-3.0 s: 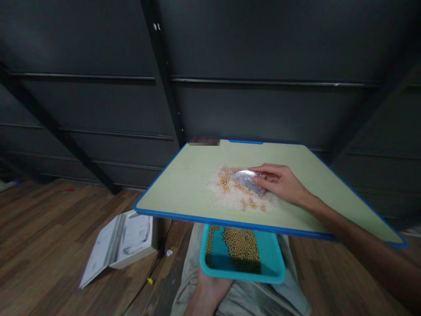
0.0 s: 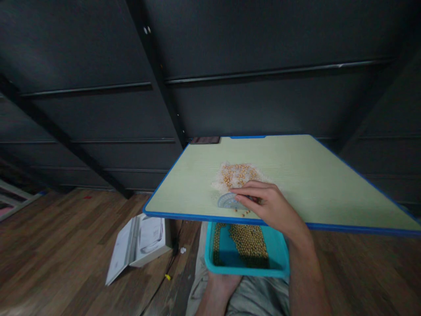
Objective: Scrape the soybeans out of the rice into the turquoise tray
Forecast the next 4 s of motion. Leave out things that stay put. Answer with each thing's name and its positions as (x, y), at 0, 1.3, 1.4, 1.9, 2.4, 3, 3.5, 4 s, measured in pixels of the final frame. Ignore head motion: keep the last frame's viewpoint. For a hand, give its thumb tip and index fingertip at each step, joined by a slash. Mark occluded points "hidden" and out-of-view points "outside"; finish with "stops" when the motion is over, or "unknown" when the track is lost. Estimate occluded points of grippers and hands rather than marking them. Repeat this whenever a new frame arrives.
clear plastic protractor: (234, 201) (253, 191) (252, 192) (247, 198) (247, 195) (244, 201) (244, 204) (242, 206)
left hand: (225, 232)/(233, 220) (227, 237)/(230, 228) (228, 237)/(230, 228) (229, 235)/(232, 220) (227, 234)/(231, 224) (227, 231)/(236, 219) stops
right hand: (239, 199)/(229, 194) (260, 189)/(254, 186) (258, 190)/(252, 187) (253, 195)/(246, 192) (253, 193)/(245, 189) (250, 199)/(243, 195) (249, 201)/(241, 198) (247, 202)/(239, 198)

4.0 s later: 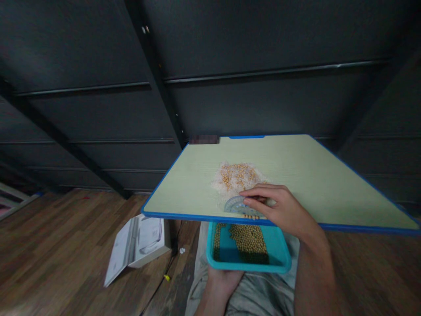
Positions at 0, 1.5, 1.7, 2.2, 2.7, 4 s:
clear plastic protractor: (241, 205) (263, 198) (261, 198) (258, 203) (256, 206) (244, 194)
left hand: (226, 230)/(234, 216) (222, 230)/(235, 225) (223, 231)/(233, 226) (226, 231)/(235, 222) stops
right hand: (246, 202)/(238, 198) (273, 193)/(266, 191) (269, 195)/(262, 191) (265, 200)/(258, 197) (263, 203)/(256, 199) (251, 191)/(242, 187)

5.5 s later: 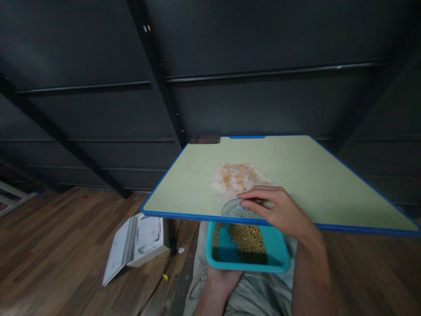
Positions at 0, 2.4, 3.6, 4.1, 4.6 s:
clear plastic protractor: (238, 209) (277, 185) (267, 187) stops
left hand: (229, 229)/(237, 220) (226, 234)/(235, 225) (227, 235)/(236, 227) (229, 238)/(234, 230) (227, 236)/(235, 226)
right hand: (244, 204)/(237, 201) (283, 179)/(282, 174) (270, 182)/(271, 176) stops

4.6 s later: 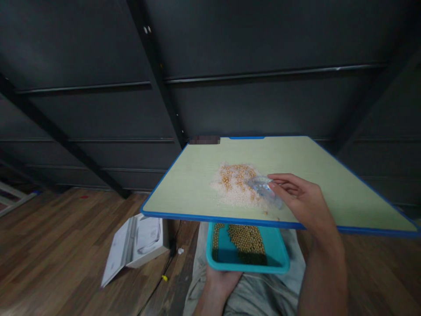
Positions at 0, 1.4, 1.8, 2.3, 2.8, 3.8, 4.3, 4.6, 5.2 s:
clear plastic protractor: (264, 190) (253, 189) (250, 192) (246, 195) (246, 198) (240, 201) (240, 211) (240, 209) (240, 198)
left hand: (227, 237)/(234, 227) (227, 236)/(234, 223) (226, 236)/(234, 223) (228, 235)/(235, 221) (225, 233)/(235, 222) (227, 232)/(235, 220) (227, 230)/(232, 217) (225, 228)/(236, 217) (228, 232)/(235, 221)
right hand: (272, 185)/(269, 179) (261, 186)/(254, 183) unknown

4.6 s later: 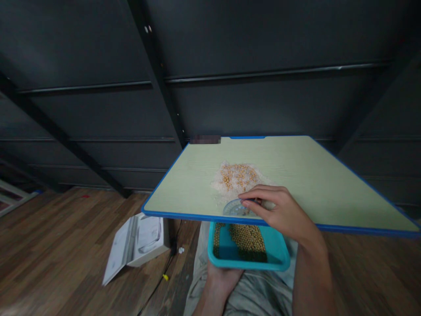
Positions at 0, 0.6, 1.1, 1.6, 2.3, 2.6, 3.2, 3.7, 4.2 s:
clear plastic protractor: (240, 208) (241, 198) (239, 202) (238, 205) (237, 209) (238, 203) (252, 204) (258, 208) (250, 199)
left hand: (226, 227)/(236, 216) (228, 231)/(236, 220) (229, 230)/(235, 218) (229, 231)/(234, 219) (230, 230)/(235, 220) (228, 233)/(233, 223) (228, 233)/(233, 225) stops
right hand: (246, 202)/(238, 201) (247, 196)/(239, 194) (245, 198)/(237, 197) (244, 202)/(235, 199) (244, 204)/(235, 200) (244, 199)/(236, 197) (259, 200)/(252, 198) (264, 204)/(258, 202) (256, 194)/(249, 193)

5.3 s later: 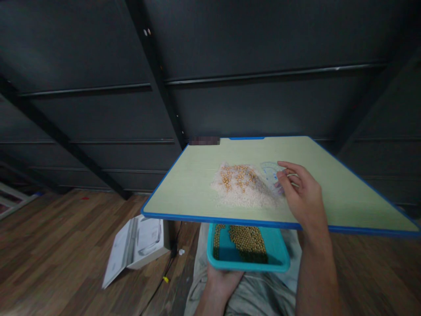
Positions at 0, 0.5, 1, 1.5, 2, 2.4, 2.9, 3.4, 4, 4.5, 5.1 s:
clear plastic protractor: (272, 176) (275, 175) (255, 178) (256, 180) (254, 182) (255, 183) (255, 185) (242, 193) (235, 200) (232, 204) (231, 208)
right hand: (280, 174)/(279, 163) (283, 172)/(287, 160) (264, 174)/(259, 168) (262, 176)/(257, 170) (262, 178)/(256, 172) (262, 178)/(256, 174) (263, 179)/(256, 175) (249, 188)/(242, 185) (243, 194)/(236, 192) (239, 198)/(232, 197) (237, 202)/(231, 201)

